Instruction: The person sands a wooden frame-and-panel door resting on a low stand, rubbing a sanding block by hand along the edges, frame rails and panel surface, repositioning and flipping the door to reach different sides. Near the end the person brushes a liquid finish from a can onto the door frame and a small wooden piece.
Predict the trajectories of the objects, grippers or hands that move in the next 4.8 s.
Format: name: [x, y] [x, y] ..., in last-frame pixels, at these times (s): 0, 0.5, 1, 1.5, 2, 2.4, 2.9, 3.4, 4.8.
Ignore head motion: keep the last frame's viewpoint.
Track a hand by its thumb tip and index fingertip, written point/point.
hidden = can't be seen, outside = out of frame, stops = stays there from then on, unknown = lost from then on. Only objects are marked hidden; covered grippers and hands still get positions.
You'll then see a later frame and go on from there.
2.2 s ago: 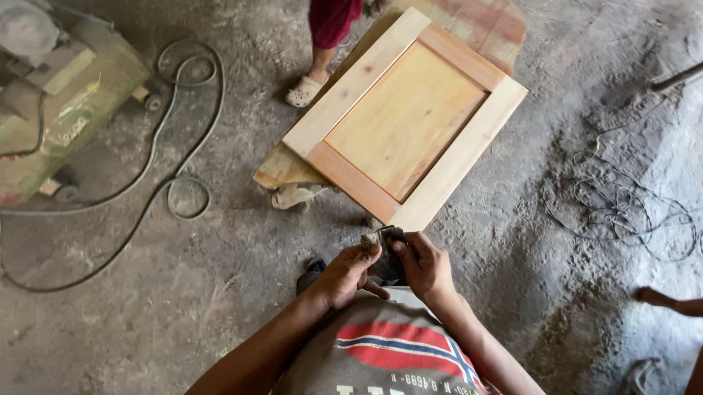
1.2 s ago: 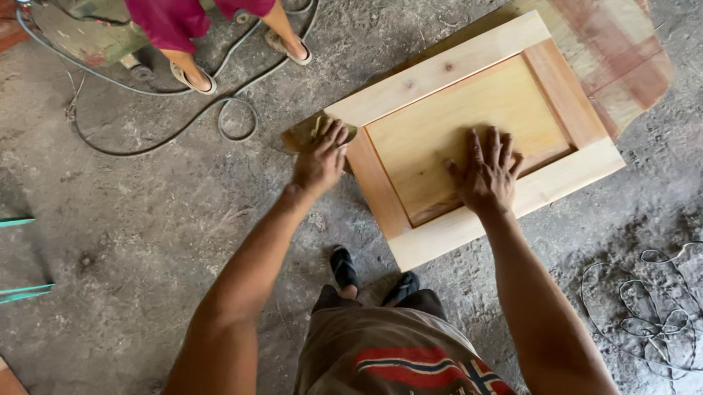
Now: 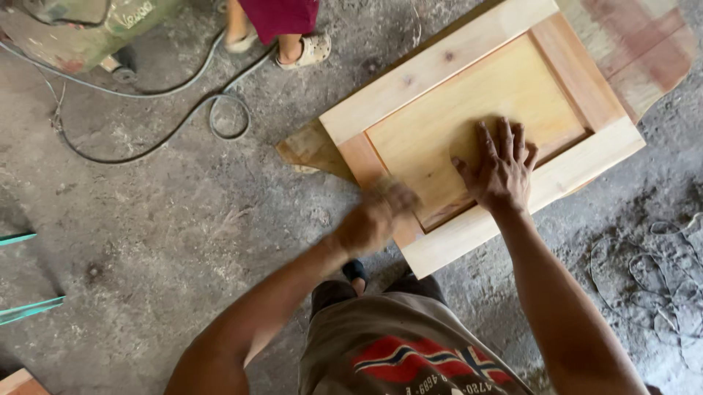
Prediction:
folded piece of sandpaper: [398, 195] [398, 208] [372, 167] [377, 231] [294, 225] [365, 247] [478, 242] [555, 122] [474, 174]
left hand: [391, 207]/[401, 196] [388, 219]/[404, 209] [380, 184]/[378, 163] [374, 240]/[379, 228] [286, 242]/[296, 249] [355, 256]/[360, 252] [457, 233]/[456, 236] [375, 144]/[327, 142] [355, 140]/[309, 152]
right hand: [457, 160]/[485, 121] [458, 157]/[485, 120] [460, 153]/[488, 115] [457, 156]/[485, 117] [455, 152]/[481, 116] [453, 161]/[472, 127] [494, 254]/[460, 221] [549, 144]/[542, 129] [476, 199]/[466, 186]

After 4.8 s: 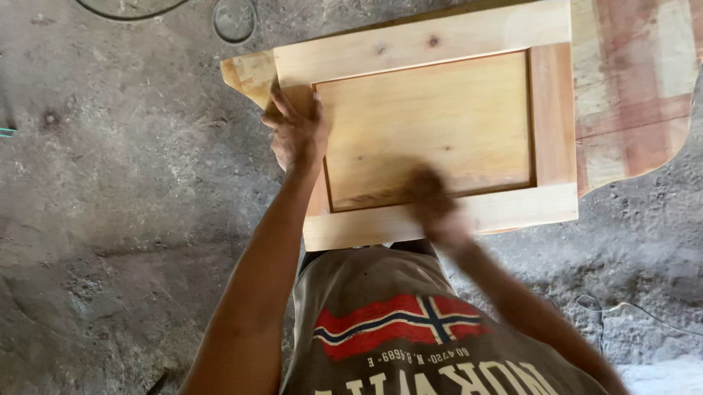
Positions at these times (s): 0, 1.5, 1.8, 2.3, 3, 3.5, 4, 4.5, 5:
folded piece of sandpaper: [424, 180] [567, 38] [330, 61] [300, 57] [309, 53] [302, 57] [522, 28] [554, 17] [562, 9]
left hand: [318, 94]/[269, 87] [308, 95]/[254, 100] [303, 89]/[247, 98] [300, 96]/[255, 104] [311, 96]/[270, 102] [307, 91]/[258, 102] [302, 101]/[257, 104] [289, 100]/[247, 103] [287, 97]/[241, 99]
right hand: [415, 204]/[410, 188] [537, 51]/[536, 36] [317, 86]/[307, 73] [309, 80]/[297, 67] [318, 84]/[305, 62] [314, 95]/[295, 73] [494, 29]/outside [524, 18]/outside [512, 18]/outside

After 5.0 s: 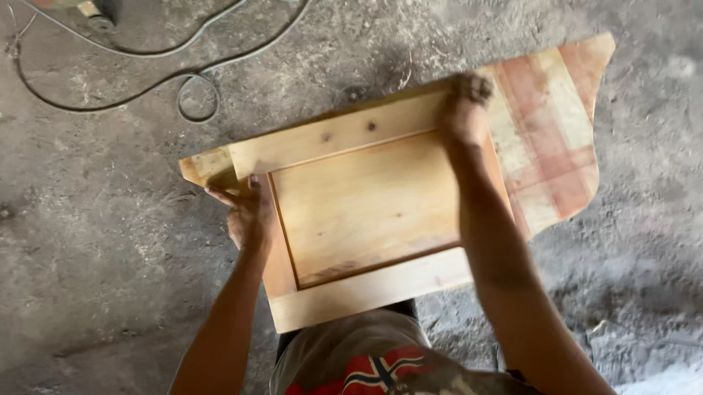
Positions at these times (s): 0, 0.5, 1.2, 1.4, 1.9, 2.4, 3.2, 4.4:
wooden frame-and-panel door: [373, 208] [373, 208] [380, 231] [376, 287] [391, 266] [397, 292] [339, 261] [336, 290]
folded piece of sandpaper: [475, 88] [488, 261] [490, 246] [563, 246] [490, 249] [540, 244] [585, 204] [626, 276]
left hand: [248, 180]/[203, 186] [241, 171]/[195, 180] [355, 278]/[373, 248] [297, 251]/[320, 230] [344, 189]/[304, 152] [365, 204]/[328, 175] [377, 194]/[359, 157] [383, 230]/[365, 197]
right hand: [437, 96]/[442, 71] [478, 275]/[468, 255] [502, 253]/[488, 244] [571, 264]/[547, 247] [490, 252]/[472, 240] [540, 251]/[525, 225] [529, 214]/[577, 187] [566, 266]/[579, 238]

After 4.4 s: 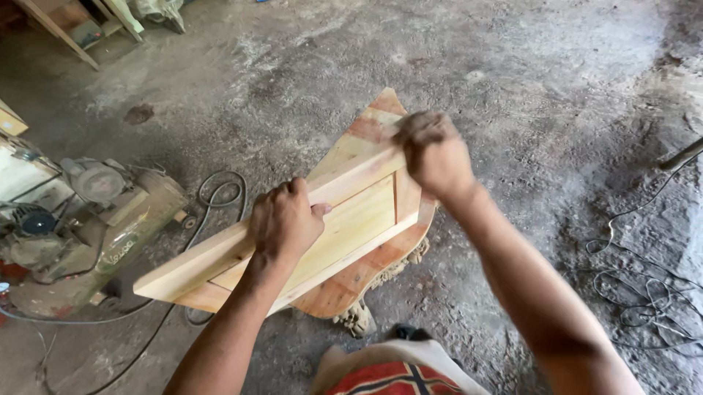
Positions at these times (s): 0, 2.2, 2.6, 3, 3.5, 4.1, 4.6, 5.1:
wooden frame-and-panel door: [313, 236] [314, 251] [319, 242] [326, 234] [331, 234] [329, 249] [318, 220] [314, 206]
folded piece of sandpaper: [415, 129] [360, 143] [290, 241] [293, 241] [282, 244] [229, 267] [180, 283] [193, 273]
left hand: [324, 206]/[302, 194] [260, 306]/[246, 304] [268, 304]/[254, 303] [275, 302]/[259, 300] [275, 295]/[258, 290] [240, 266]/[218, 243] [188, 291]/[168, 279] [208, 282]/[220, 276]
right hand: [395, 145]/[389, 133] [344, 156]/[329, 146] [307, 255]/[267, 243] [300, 274]/[273, 267] [278, 265]/[251, 275] [218, 271]/[213, 265] [256, 253]/[256, 212] [227, 219]/[243, 186]

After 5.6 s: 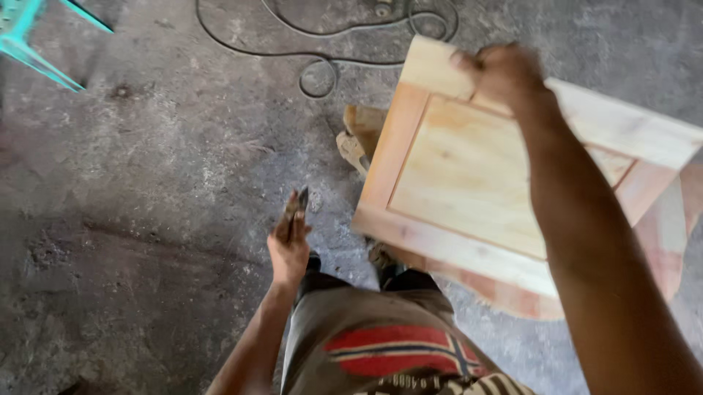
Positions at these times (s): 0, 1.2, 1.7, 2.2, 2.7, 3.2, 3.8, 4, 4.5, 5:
wooden frame-and-panel door: [505, 176] [471, 188] stops
folded piece of sandpaper: [299, 208] [370, 177] [378, 124] [383, 119] [372, 143] [421, 258] [343, 217] [358, 234] [377, 235] [358, 253]
left hand: [300, 211]/[295, 192] [372, 185]/[385, 169] [384, 139]/[393, 121] [382, 151]/[398, 134] [365, 179]/[388, 163] [407, 278]/[425, 266] [326, 208]/[324, 222] [346, 225]/[346, 229] [342, 220]/[347, 227] [347, 249]/[353, 244]
right hand: [449, 62]/[481, 75] [441, 219]/[464, 192] [440, 224]/[464, 194] [445, 223]/[468, 194] [443, 221]/[465, 191] [459, 216]/[469, 191] [413, 223]/[427, 207] [369, 238]/[384, 229] [402, 241]/[404, 241] [369, 249]/[380, 237]

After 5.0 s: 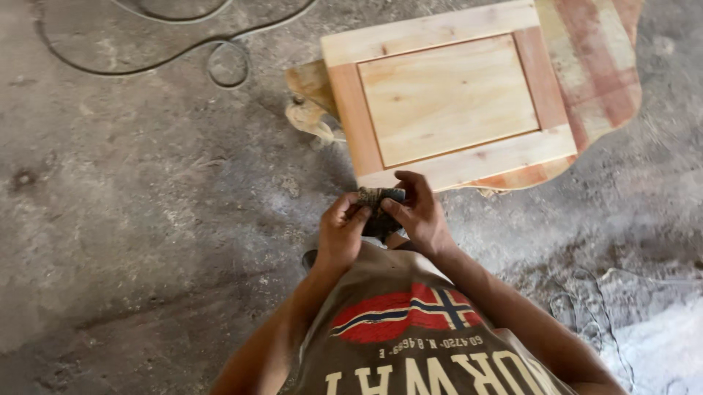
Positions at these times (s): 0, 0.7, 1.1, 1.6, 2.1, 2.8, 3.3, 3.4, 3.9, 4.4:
folded piece of sandpaper: [380, 208] [413, 189] [505, 160] [474, 162] [454, 159] [511, 139] [489, 144] [437, 159] [407, 165] [552, 143]
left hand: [367, 210]/[370, 202] [401, 132]/[383, 93] [397, 131]/[380, 92] [401, 135]/[385, 96] [407, 134]/[389, 95] [409, 135]/[390, 97] [410, 134]/[392, 96] [409, 134]/[391, 96] [409, 133]/[390, 96] [403, 134]/[386, 96]
right hand: [390, 199]/[393, 183] [416, 204]/[418, 179] [496, 164]/[501, 150] [471, 171]/[469, 146] [449, 165]/[441, 160] [501, 146]/[497, 137] [467, 150]/[464, 154] [436, 160]/[430, 167] [406, 174]/[407, 175] [533, 145]/[537, 129]

